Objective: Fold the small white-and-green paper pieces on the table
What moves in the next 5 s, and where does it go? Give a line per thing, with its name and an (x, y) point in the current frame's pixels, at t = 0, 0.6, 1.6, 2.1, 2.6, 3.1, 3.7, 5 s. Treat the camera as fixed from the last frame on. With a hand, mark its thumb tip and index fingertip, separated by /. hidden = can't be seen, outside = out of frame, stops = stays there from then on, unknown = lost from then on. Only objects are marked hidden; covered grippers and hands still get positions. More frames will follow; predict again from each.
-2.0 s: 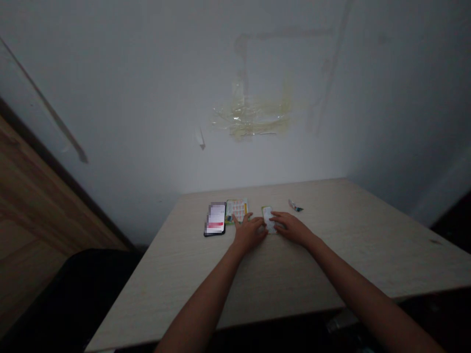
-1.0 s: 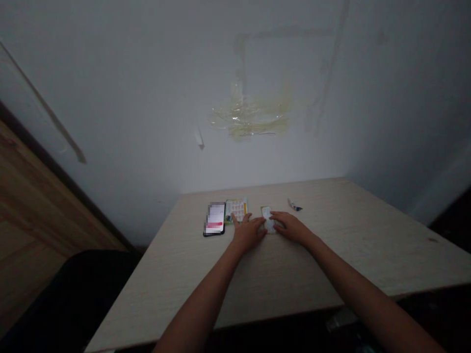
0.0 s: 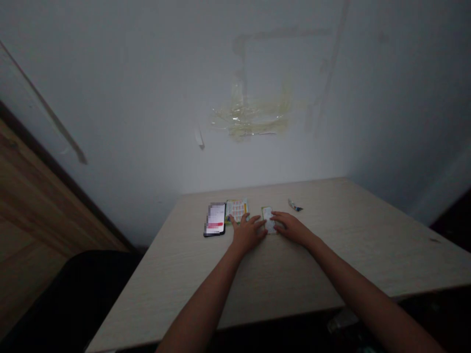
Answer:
right hand: (276, 227)/(270, 219) (275, 228)/(269, 220) (276, 227)/(271, 216) (275, 225)/(271, 218) (274, 217)/(272, 217) (274, 219)/(272, 218) (276, 227)/(273, 218) (278, 234)/(272, 218)

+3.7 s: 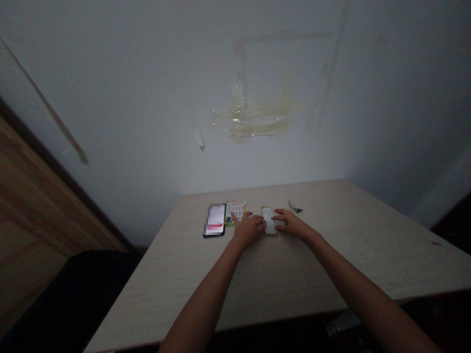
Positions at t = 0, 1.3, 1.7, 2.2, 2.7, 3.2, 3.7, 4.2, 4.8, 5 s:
left hand: (266, 225)/(266, 223) (268, 231)/(266, 224) stops
right hand: (276, 228)/(272, 219) (278, 236)/(272, 220) (278, 232)/(273, 223) (276, 226)/(274, 226) (275, 220)/(273, 219) stops

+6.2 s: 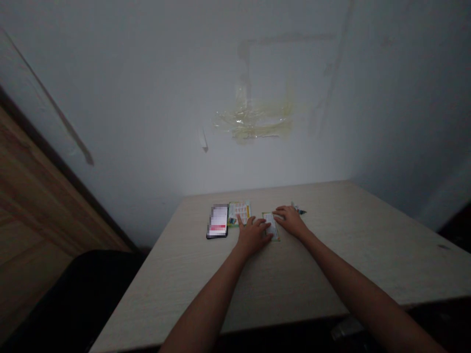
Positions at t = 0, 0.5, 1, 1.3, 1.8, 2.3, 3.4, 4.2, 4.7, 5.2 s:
right hand: (275, 217)/(273, 213) (275, 219)/(273, 214) (277, 228)/(274, 218) (278, 233)/(274, 220) (280, 241)/(274, 219) (279, 228)/(276, 223) (276, 216)/(274, 215) stops

